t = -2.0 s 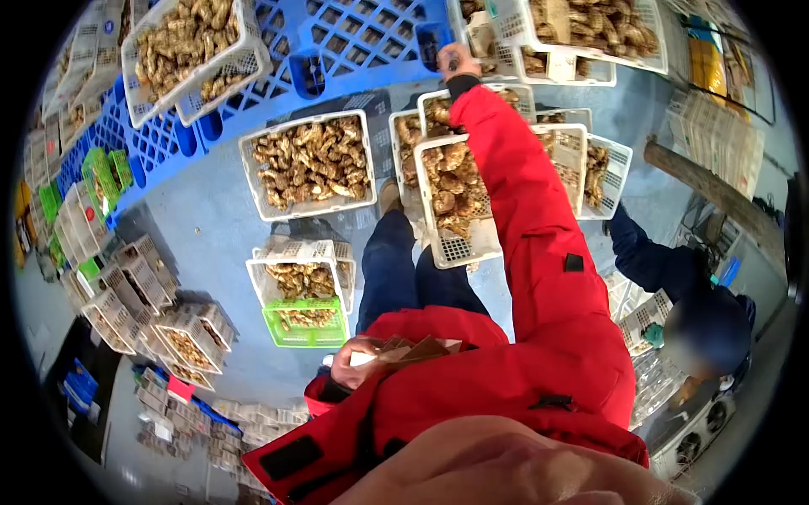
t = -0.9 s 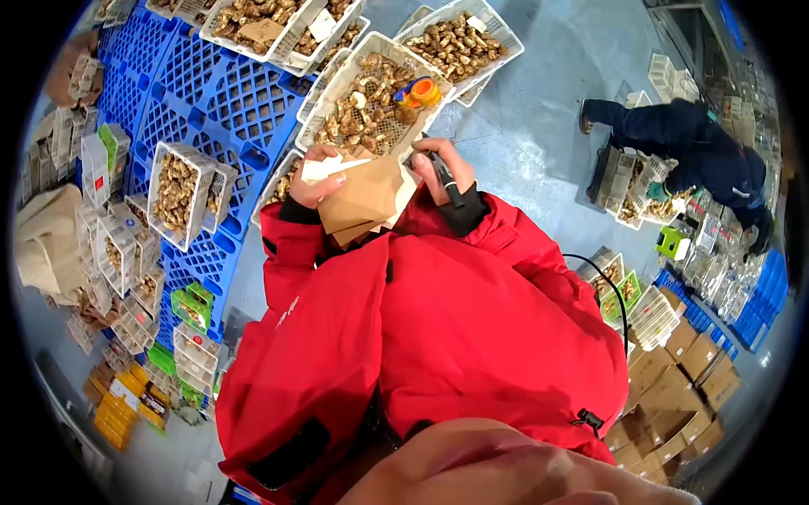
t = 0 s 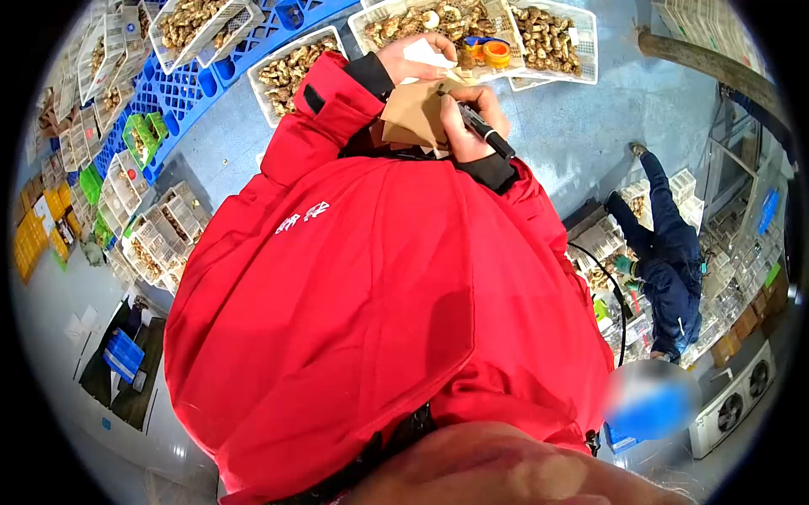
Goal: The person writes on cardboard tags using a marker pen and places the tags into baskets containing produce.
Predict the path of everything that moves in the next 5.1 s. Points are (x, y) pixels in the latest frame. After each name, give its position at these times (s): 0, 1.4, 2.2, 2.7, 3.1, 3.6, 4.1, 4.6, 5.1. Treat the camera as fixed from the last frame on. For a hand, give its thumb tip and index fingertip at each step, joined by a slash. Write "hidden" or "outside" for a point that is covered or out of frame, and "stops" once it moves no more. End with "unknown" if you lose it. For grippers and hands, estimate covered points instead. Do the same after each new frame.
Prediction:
black marker pen: (483, 130) (480, 119) (474, 143) (475, 143) (466, 137) (474, 139) (447, 119) (440, 96) (514, 32)
stack of cardboard tags: (417, 116) (412, 116) (411, 117) (408, 117) (408, 115) (408, 113) (396, 109) (383, 102) (365, 100)
brown cardboard tag: (420, 107) (414, 108) (422, 104) (421, 104) (420, 103) (420, 104) (401, 99) (392, 90) (421, 15)
left hand: (442, 75)/(453, 59) (434, 71)/(443, 57) (429, 74)/(435, 56) (426, 75)/(433, 57) (425, 71)/(432, 52) (423, 73)/(430, 56) (408, 65)/(413, 48) (384, 60)/(392, 45) (345, 60)/(350, 48)
right hand: (446, 102)/(458, 96) (444, 92)/(453, 91) (434, 120)/(444, 118) (434, 119)/(443, 116) (422, 114)/(433, 110) (435, 112)/(444, 108) (420, 132)/(438, 87) (411, 105)/(434, 51) (475, 20)/(486, 8)

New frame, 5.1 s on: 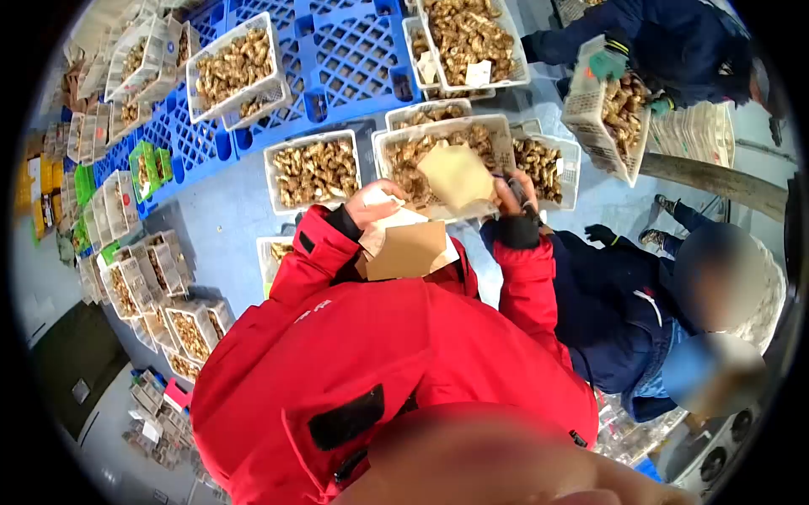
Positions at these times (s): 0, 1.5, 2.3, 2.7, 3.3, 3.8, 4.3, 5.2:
black marker pen: (523, 202) (412, 98) (414, 120) (452, 98) (462, 115) (458, 95) (447, 90) outside
stack of cardboard tags: (407, 246) (351, 235) (308, 249) (267, 214) (312, 38) (349, 0) outside outside
brown cardboard tag: (456, 175) (394, 94) (397, 113) (443, 91) (458, 120) (464, 104) stops
left hand: (396, 208)/(401, 198) (339, 234)/(342, 225) (295, 245)/(295, 232) (249, 215)/(247, 198) (301, 32)/(304, 26) outside outside outside
right hand: (497, 189)/(506, 177) (414, 91)/(414, 92) (412, 116)/(417, 112) (450, 100)/(461, 97) (471, 115)/(472, 119) (461, 99)/(469, 100) (452, 95)/(458, 94) (487, 30)/(498, 30)

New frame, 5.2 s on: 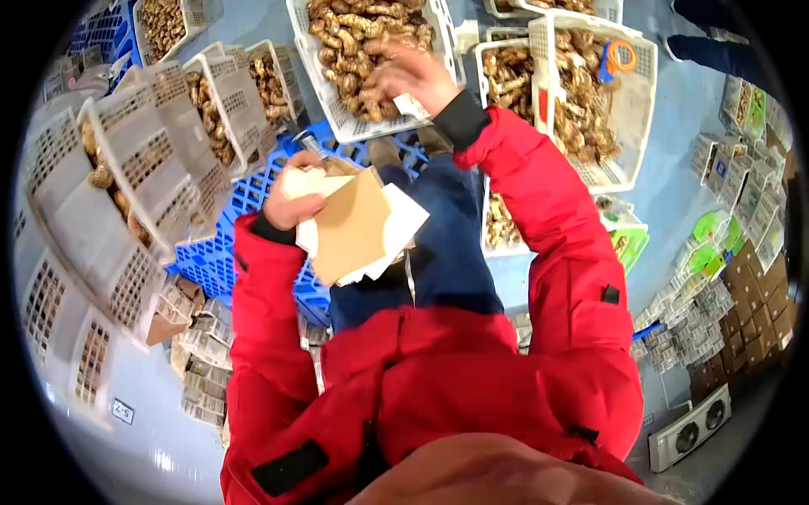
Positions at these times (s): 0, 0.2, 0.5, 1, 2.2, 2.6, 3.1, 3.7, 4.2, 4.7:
black marker pen: (303, 139) (253, 115) (270, 101) (264, 114) (336, 98) (361, 111) (369, 122) (252, 172) outside outside
stack of cardboard tags: (356, 225) (293, 164) (302, 141) (304, 138) (371, 150) (392, 169) (396, 179) (391, 313) outside (307, 502)
brown cardboard tag: (466, 35) (466, 35) hidden hidden (472, 31) (456, 65) hidden hidden hidden (419, 101)
left hand: (320, 203)/(321, 161) (263, 151)/(259, 127) (281, 131)/(274, 118) (281, 139)/(275, 128) (344, 142)/(341, 115) (365, 160)/(366, 134) (372, 171)/(373, 145) (343, 281)/(329, 206) outside (268, 490)/(242, 469)
right hand: (391, 75)/(376, 45) (464, 14)/(472, 20) (456, 20)/(466, 21) (469, 21)/(481, 19) (472, 55)/(480, 41) (464, 78)/(469, 59) (449, 78)/(455, 74) (557, 167)/(548, 134) (411, 492)/outside outside

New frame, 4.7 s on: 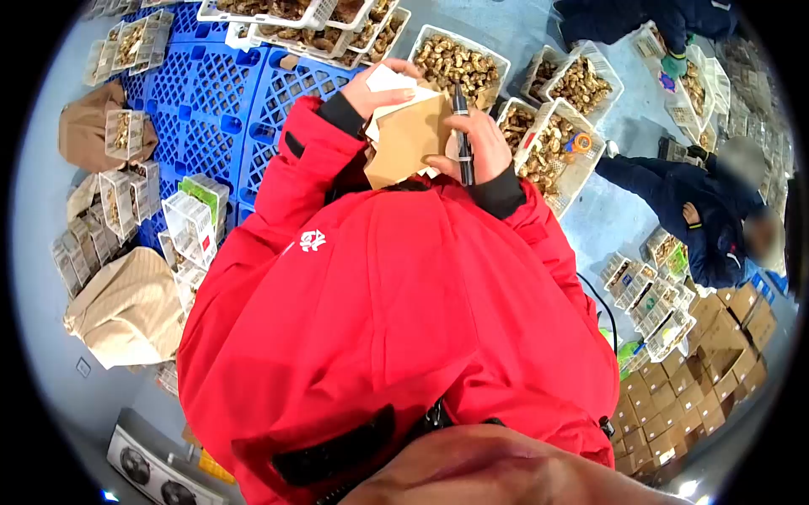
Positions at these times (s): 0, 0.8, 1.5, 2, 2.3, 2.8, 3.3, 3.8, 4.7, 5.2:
black marker pen: (463, 136) (380, 101) (410, 158) (426, 129) (418, 121) (407, 126) (409, 152) (417, 154) (405, 141) (401, 148)
stack of cardboard tags: (407, 136) (329, 129) (356, 128) (359, 132) (352, 129) stops
white cardboard tag: hidden hidden (383, 108) (365, 116) (358, 113) (356, 113) (367, 114) (368, 115) (358, 109) (359, 114)
left hand: (410, 96)/(415, 73) (344, 81)/(358, 71) (350, 45)/(382, 64) (366, 80)/(371, 69) (361, 75)/(370, 69) (358, 76)/(368, 69) (362, 77)/(367, 71) (363, 79)/(369, 72) (359, 74)/(365, 65) (357, 74)/(365, 66)
right hand: (434, 157)/(451, 123) (350, 131)/(373, 90) (399, 181)/(393, 167) (411, 107)/(414, 108) (395, 95)/(396, 95) (376, 105)/(385, 107) (373, 131)/(382, 132) (383, 130)/(391, 135) (370, 119)/(379, 121) (375, 146)/(395, 114)

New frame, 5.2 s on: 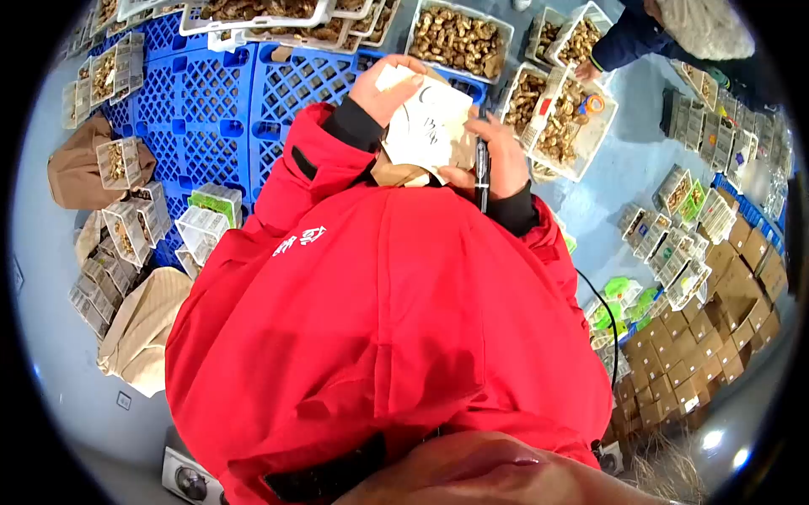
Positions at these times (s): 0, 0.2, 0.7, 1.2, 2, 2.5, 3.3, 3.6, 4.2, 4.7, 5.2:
black marker pen: (482, 162) (486, 169) outside (453, 125) (469, 156) (463, 186) (459, 186) (461, 178) (455, 182) (462, 174) (462, 169)
stack of cardboard tags: (422, 136) (416, 137) (384, 135) (372, 132) (399, 139) (409, 139) (405, 140) (404, 141) (406, 136) stops
white cardboard tag: (430, 126) (434, 124) outside hidden hidden hidden hidden hidden hidden hidden hidden
white cardboard tag: hidden hidden (393, 129) (379, 119) (408, 127) (420, 126) (415, 127) (413, 128) (416, 123) stops
left hand: (419, 81)/(424, 70) (407, 70)/(419, 68) (374, 105)/(369, 74) (374, 89)/(376, 62) (411, 103)/(411, 77) (405, 100)/(404, 73) (407, 105)/(405, 76) (408, 106)/(405, 76) (408, 103)/(407, 75) stops
right hand: (451, 159)/(473, 128) (455, 154)/(477, 127) outside (428, 103)/(415, 99) (433, 127)/(443, 127) (424, 159)/(434, 160) (417, 161)/(428, 156) (421, 148)/(429, 147) (415, 157)/(424, 155) (422, 145)/(430, 143) (424, 141)/(430, 142)

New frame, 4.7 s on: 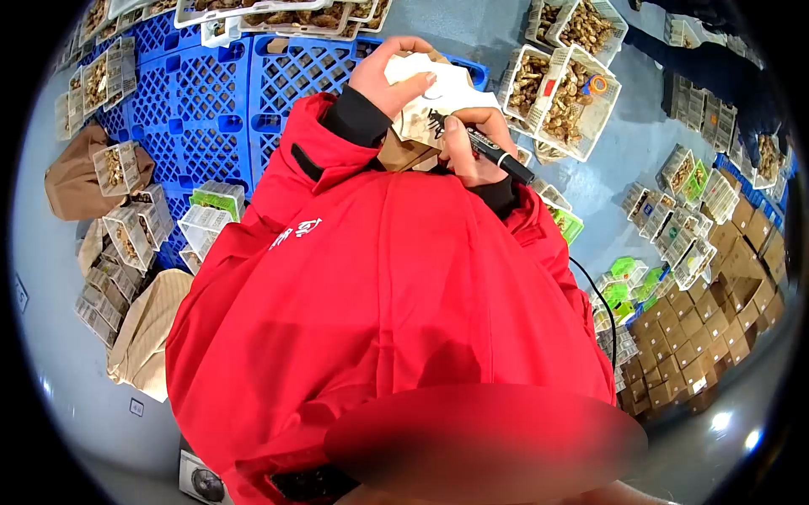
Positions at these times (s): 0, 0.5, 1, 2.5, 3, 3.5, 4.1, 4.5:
black marker pen: (492, 153) (491, 148) (490, 149) (523, 146) (418, 119) (330, 17) (298, 6) (290, 17)
stack of cardboard tags: (430, 114) (428, 112) (427, 112) (401, 117) (307, 100) (297, 117) (284, 134) (295, 118)
white cardboard tag: (440, 100) (437, 97) (436, 97) (415, 108) (278, 134) (223, 19) outside outside
left hand: (433, 80)/(428, 50) (430, 78)/(427, 50) (430, 78)/(423, 49) (325, 70)/(380, 59) (235, 89)/(306, 61) (276, 126)/(270, 83) (272, 140)/(257, 113) (279, 121)/(265, 93)
right hand: (449, 123)/(456, 122) (451, 120)/(456, 121) (447, 122)/(455, 124) (484, 143)/(496, 99) (376, 138)/(376, 91) (292, 20)/outside outside (274, 3)/outside

